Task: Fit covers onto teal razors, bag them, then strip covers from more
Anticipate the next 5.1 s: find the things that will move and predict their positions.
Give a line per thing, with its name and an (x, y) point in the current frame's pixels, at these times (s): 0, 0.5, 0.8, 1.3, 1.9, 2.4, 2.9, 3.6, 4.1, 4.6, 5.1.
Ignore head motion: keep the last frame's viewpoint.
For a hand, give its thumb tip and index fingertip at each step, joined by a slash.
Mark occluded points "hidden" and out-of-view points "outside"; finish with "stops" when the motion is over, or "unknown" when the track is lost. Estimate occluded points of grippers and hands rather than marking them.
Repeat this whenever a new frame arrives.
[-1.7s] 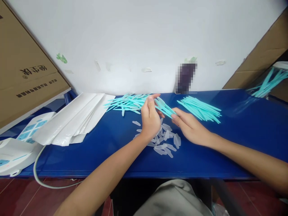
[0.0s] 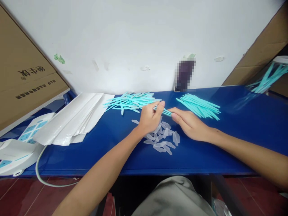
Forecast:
bunch of teal razors: (166, 112) (170, 112) (186, 93) hidden hidden hidden hidden hidden hidden hidden hidden
teal razor: hidden hidden hidden hidden hidden hidden hidden hidden (122, 101) (207, 110) (166, 110)
handful of clear razor covers: hidden (154, 111) (124, 97) hidden hidden hidden hidden hidden hidden hidden hidden
left hand: (165, 101)/(157, 115) (169, 105)/(160, 118) (125, 87)/(123, 103) (159, 116)/(154, 117) (183, 154)/(188, 135) (143, 105)/(144, 103) (136, 110)/(139, 103) (134, 105)/(135, 106) (128, 102)/(130, 103) (213, 111)/(220, 115) (160, 110)/(154, 109)
right hand: (172, 115)/(167, 118) (173, 116)/(179, 121) (190, 94)/(194, 102) (195, 97)/(200, 102) (195, 97)/(197, 95) (185, 105)/(184, 109) (175, 116)/(173, 117) (175, 116)/(171, 117) (175, 114)/(170, 113) unknown

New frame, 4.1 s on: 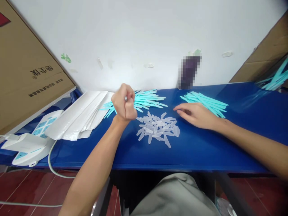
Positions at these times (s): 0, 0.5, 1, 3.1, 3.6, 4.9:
teal razor: (126, 98) (212, 107) (170, 108) hidden hidden hidden
left hand: (133, 99)/(134, 100) (218, 107)/(225, 112) (164, 107)/(158, 106) (103, 100)/(104, 107) (114, 113)/(116, 99) (118, 101)/(120, 98)

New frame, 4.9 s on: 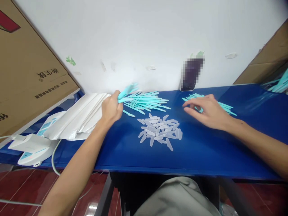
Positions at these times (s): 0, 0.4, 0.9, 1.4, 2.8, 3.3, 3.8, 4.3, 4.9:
bunch of teal razors: (124, 94) (159, 111) (161, 112) (138, 98) (159, 113) (151, 112) (159, 119) (146, 108) (161, 118)
left hand: (120, 102)/(122, 99) (152, 112)/(151, 108) (151, 113)/(152, 109) (130, 102)/(132, 100) (143, 106)/(150, 105) (141, 106)/(145, 104) (146, 109)/(154, 111) (134, 104)/(140, 99) (158, 116)/(158, 115)
right hand: (185, 109)/(184, 109) (177, 121)/(184, 120) (176, 109)/(179, 121) (181, 106)/(192, 116) (175, 113)/(182, 124) (173, 118)/(168, 115) (176, 117)/(183, 126) (175, 121)/(175, 122) (173, 119)/(169, 117)

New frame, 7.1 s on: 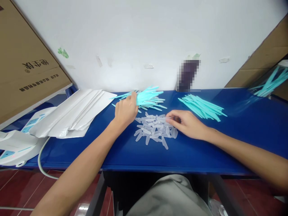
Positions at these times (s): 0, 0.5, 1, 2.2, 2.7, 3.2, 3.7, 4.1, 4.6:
bunch of teal razors: (144, 97) (158, 109) (157, 109) (161, 114) (163, 109) (166, 113) (162, 110) (170, 110) (170, 110)
left hand: (134, 103)/(134, 98) (152, 113)/(149, 109) (142, 113)/(147, 108) (150, 116)/(150, 111) (160, 114)/(154, 122) (162, 118)/(159, 124) (150, 117)/(153, 115) (168, 116)/(165, 122) (168, 117)/(156, 128)
right hand: (167, 120)/(167, 121) (175, 113)/(173, 118) (183, 110)/(180, 120) (179, 115)/(178, 108) (176, 117)/(173, 108) (178, 111)/(182, 115) (177, 110)/(174, 115) (168, 120)/(170, 119) (176, 113)/(177, 106)

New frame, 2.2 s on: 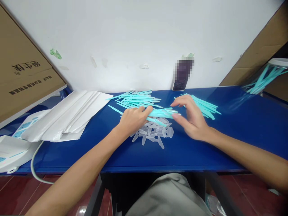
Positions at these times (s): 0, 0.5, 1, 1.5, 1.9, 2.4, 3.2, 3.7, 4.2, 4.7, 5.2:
bunch of teal razors: (158, 114) (158, 109) (162, 113) (158, 110) (165, 110) (165, 109) (182, 99) (198, 80) hidden hidden hidden
left hand: (146, 116)/(146, 111) (155, 114)/(149, 122) (157, 119)/(155, 124) (146, 117)/(149, 116) (163, 116)/(161, 122) (163, 117)/(152, 128) (174, 114)/(174, 117) (173, 111)/(169, 100) (119, 98)/(120, 96) (116, 99)/(117, 98) (116, 100)/(117, 99)
right hand: (174, 114)/(172, 107) (171, 117)/(168, 108) (173, 111)/(177, 114) (171, 110)/(169, 115) (163, 120)/(165, 119) (171, 113)/(171, 106) (171, 109)/(161, 107) (189, 83)/(179, 95) unknown

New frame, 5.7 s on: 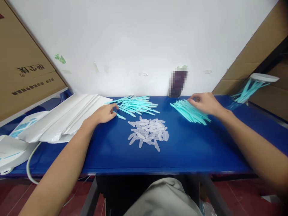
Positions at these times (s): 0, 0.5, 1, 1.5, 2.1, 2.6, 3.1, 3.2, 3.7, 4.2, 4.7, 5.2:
bunch of teal razors: hidden hidden (128, 114) (125, 104) (164, 100) (179, 104) (163, 112) (164, 114) (162, 118) (159, 117) (160, 118) hidden
handful of clear razor covers: hidden hidden hidden hidden hidden hidden hidden hidden hidden hidden (151, 115) (118, 100)
left hand: (115, 113)/(118, 110) (126, 116)/(124, 116) (127, 116)/(127, 114) (125, 108)/(122, 113) (166, 104)/(163, 112) (166, 106)/(169, 118) (170, 112)/(174, 104) (170, 113)/(171, 104) (161, 108)/(152, 120) (162, 110)/(148, 120) (161, 109)/(148, 120) (121, 89)/(121, 105)
right hand: (188, 100)/(190, 103) (174, 114)/(175, 115) (171, 116)/(172, 119) (174, 113)/(176, 117) (164, 104)/(154, 107) (175, 102)/(164, 108) (159, 124)/(161, 125) (161, 121)/(158, 123) (159, 123)/(158, 122) (162, 120)/(163, 124) (162, 121)/(166, 126) unknown

